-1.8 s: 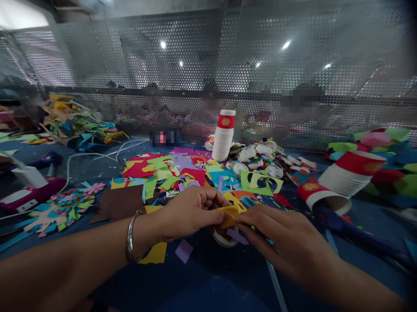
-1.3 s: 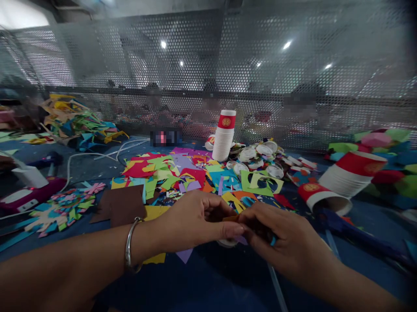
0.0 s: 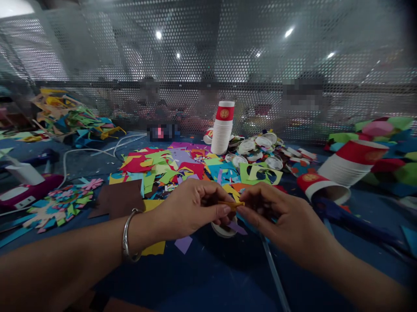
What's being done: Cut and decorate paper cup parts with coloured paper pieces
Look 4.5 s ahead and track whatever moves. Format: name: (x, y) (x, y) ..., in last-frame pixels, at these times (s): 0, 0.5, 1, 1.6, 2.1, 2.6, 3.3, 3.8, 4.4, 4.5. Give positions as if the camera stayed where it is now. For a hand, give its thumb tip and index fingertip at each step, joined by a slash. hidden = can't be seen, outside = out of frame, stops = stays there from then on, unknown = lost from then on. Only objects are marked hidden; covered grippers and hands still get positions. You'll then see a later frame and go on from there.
small yellow paper piece: (233, 205) (232, 207) (221, 182) (221, 183) (220, 183) (222, 187) (228, 193) (228, 194) (225, 200) (225, 201)
small dark scissors: hidden hidden (269, 218) (265, 213) (259, 198) (245, 202) (243, 204) (243, 205) (244, 208) (244, 208)
left hand: (235, 212)/(236, 209) (226, 211)/(226, 215) (226, 187)/(217, 189) (225, 190)/(216, 190) (225, 190)/(214, 188) (231, 196)/(217, 190) (237, 203)/(223, 183) (235, 209)/(228, 184) (236, 215)/(238, 202) (237, 216)/(238, 202)
right hand: (240, 208)/(242, 207) (241, 207)/(246, 217) (260, 206)/(269, 210) (267, 205)/(273, 209) (256, 199)/(262, 203) (241, 206)/(237, 203) (240, 206)/(235, 209) (240, 206)/(234, 210) (240, 214)/(234, 217) (241, 215)/(234, 216)

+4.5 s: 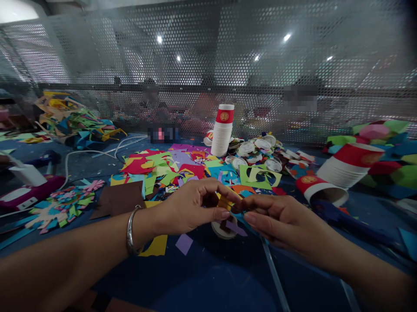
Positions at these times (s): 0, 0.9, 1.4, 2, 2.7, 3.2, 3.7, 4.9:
small yellow paper piece: (225, 203) (223, 199) (223, 201) (230, 213) (229, 210) (229, 212) (230, 213) (234, 211)
small dark scissors: (244, 210) (244, 209) (258, 206) hidden hidden hidden hidden hidden
left hand: (237, 217)/(238, 203) (232, 211)/(235, 194) (229, 210)/(235, 194) (237, 229)/(240, 216) (235, 229)/(234, 193) (237, 235)/(235, 196) (239, 226)/(230, 196) (233, 211)/(230, 191)
right hand: (241, 216)/(234, 217) (243, 216)/(239, 212) (257, 204)/(262, 203) (242, 208)/(239, 215) (238, 206)/(239, 213) (235, 208)/(235, 214) (239, 213)/(240, 220) (238, 211)/(239, 219)

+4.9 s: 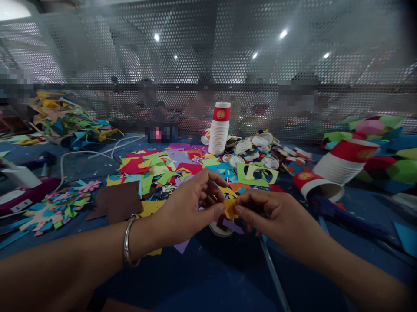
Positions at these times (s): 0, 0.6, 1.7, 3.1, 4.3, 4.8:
small yellow paper piece: (230, 209) (228, 207) (227, 203) (215, 195) (219, 193) (221, 197)
small dark scissors: hidden hidden hidden (256, 205) (238, 200) (240, 203)
left hand: (228, 209)/(226, 189) (228, 210)/(220, 186) (229, 205)/(216, 183) (215, 195)/(221, 189) (219, 197)/(219, 187) (222, 202)/(225, 191)
right hand: (234, 208)/(235, 217) (233, 208)/(233, 216) (232, 206)/(234, 217) (265, 211)/(270, 213) (237, 201)/(240, 207) (237, 202)/(240, 210)

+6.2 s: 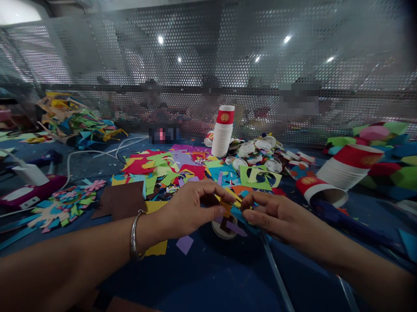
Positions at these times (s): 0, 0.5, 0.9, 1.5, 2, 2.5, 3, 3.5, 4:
small dark scissors: (243, 208) (244, 208) (245, 207) (245, 205) (250, 201) (249, 203) (252, 201) (252, 199) (249, 201)
left hand: (229, 213)/(233, 203) (229, 213)/(235, 202) (230, 215)/(237, 204) (226, 207)/(232, 195) (228, 210)/(233, 196) (235, 217)/(241, 206) (233, 206)/(242, 203) (230, 202)/(231, 189) (231, 209)/(228, 200)
right hand: (241, 211)/(241, 217) (241, 213)/(241, 217) (240, 213)/(239, 217) (243, 207)/(246, 215) (237, 208)/(244, 205) (232, 209)/(239, 206) (237, 208)/(242, 203) (238, 208)/(243, 201) (236, 209)/(242, 205)

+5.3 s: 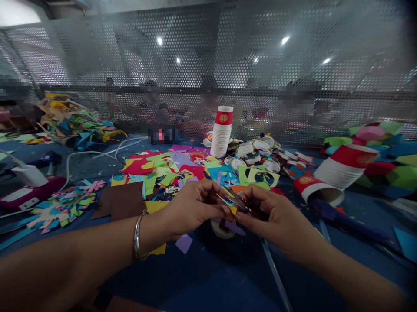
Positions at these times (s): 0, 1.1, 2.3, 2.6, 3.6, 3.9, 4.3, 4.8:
small yellow paper piece: (232, 210) (231, 212) (226, 208) (220, 194) (226, 197) (227, 200) (227, 204) (227, 205)
small dark scissors: (244, 205) (245, 206) (250, 200) (247, 199) (243, 203) (242, 205) (241, 207) (241, 209)
left hand: (242, 220)/(233, 202) (232, 225)/(233, 209) (224, 210)/(226, 203) (223, 200)/(221, 189) (221, 205)/(227, 199) (224, 207)/(229, 200) (226, 211)/(231, 206) (226, 215)/(230, 208)
right hand: (233, 214)/(242, 209) (235, 216)/(241, 212) (236, 206)/(241, 202) (242, 194)/(242, 200) (239, 207)/(242, 219) (237, 209)/(239, 219) (238, 214)/(240, 222) (236, 214)/(241, 225)

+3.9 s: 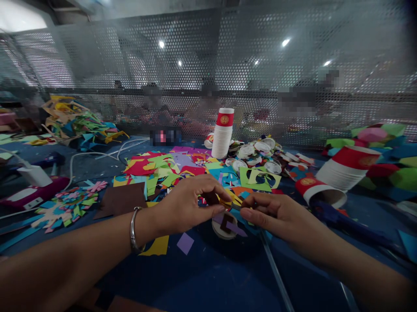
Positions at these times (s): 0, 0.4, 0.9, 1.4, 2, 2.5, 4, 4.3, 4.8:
small yellow paper piece: (228, 200) (228, 205) (228, 206) (222, 199) (231, 214) (233, 214) (233, 213) (233, 214) (231, 217)
left hand: (225, 208)/(230, 201) (227, 212)/(233, 206) (227, 215)/(231, 208) (223, 205)/(225, 194) (232, 223)/(236, 215) (233, 220)/(239, 213) (243, 223)/(228, 207) (239, 226)/(232, 208) (235, 224)/(230, 211)
right hand: (238, 209)/(240, 220) (239, 215)/(241, 223) (237, 214)/(242, 226) (240, 213)/(245, 220) (237, 206)/(239, 208) (238, 208)/(241, 211) (234, 213)/(237, 211) (235, 215)/(236, 211) (233, 217)/(238, 215)

